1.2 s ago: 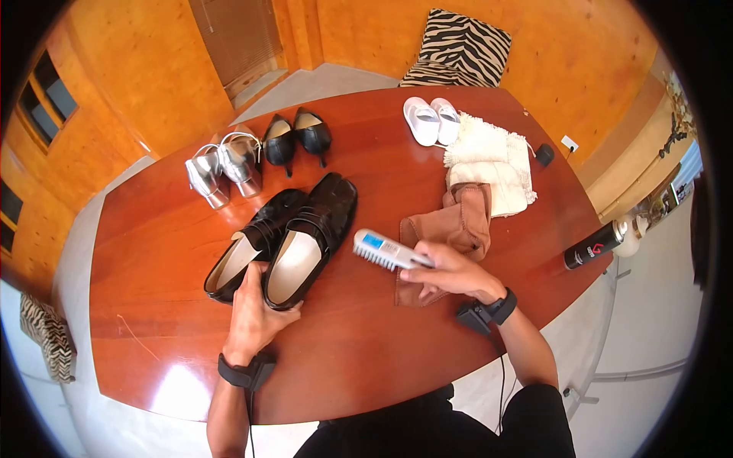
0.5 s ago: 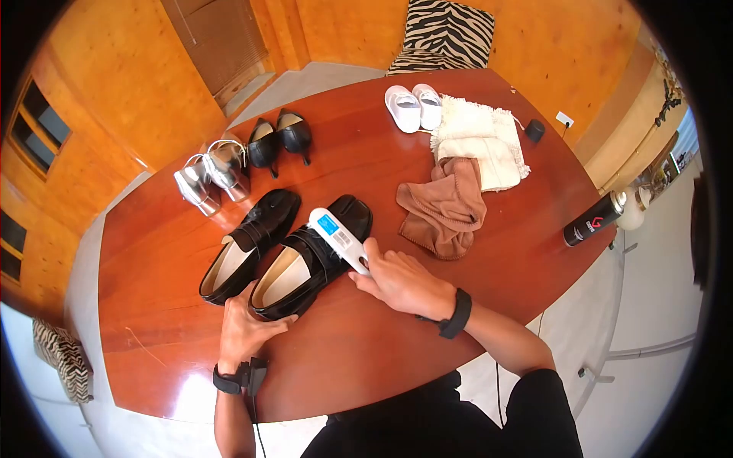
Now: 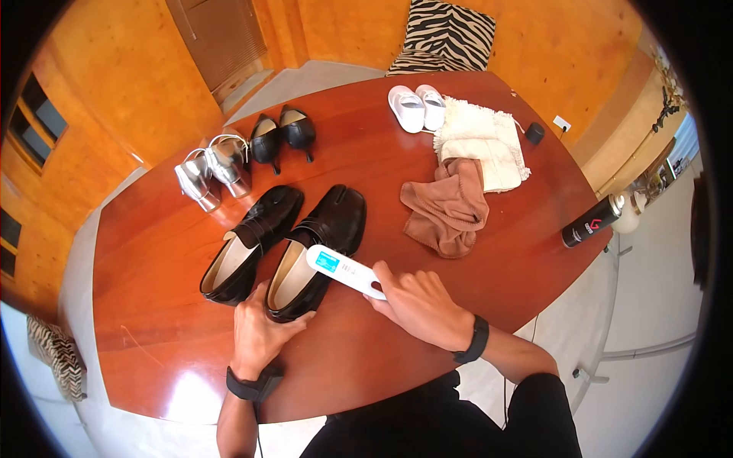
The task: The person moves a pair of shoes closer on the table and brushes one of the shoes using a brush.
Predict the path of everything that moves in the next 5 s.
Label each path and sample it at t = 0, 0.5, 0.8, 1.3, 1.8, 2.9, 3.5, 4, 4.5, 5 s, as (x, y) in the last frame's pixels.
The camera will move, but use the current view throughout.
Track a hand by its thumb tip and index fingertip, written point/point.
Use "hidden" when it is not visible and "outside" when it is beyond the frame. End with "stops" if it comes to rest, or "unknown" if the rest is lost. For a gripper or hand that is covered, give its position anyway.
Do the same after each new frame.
black leather loafer: (317, 251) (314, 251) (315, 251) (315, 250) (313, 254) (323, 252) (339, 259) (342, 265) (352, 282) (346, 274)
white shoe brush with blue label: (346, 271) (329, 217) (335, 248) (325, 238) (289, 214) (367, 234) (347, 254) (362, 290) (374, 268) (391, 232)
left hand: (309, 313)/(281, 286) (307, 313)/(277, 283) (309, 314)/(281, 286) (312, 313)/(282, 288) (311, 311)/(281, 276) (304, 315)/(283, 275) (290, 324)/(290, 278) (292, 327)/(300, 283) (298, 327)/(315, 296) (293, 325)/(305, 289)
right hand: (374, 300)/(386, 280) (344, 248)/(365, 232) (361, 278)/(351, 228) (343, 270)/(343, 218) (297, 243)/(313, 211) (382, 264)/(378, 229) (373, 281)/(360, 229) (386, 318)/(371, 271) (392, 292)/(393, 251) (405, 254)/(405, 229)

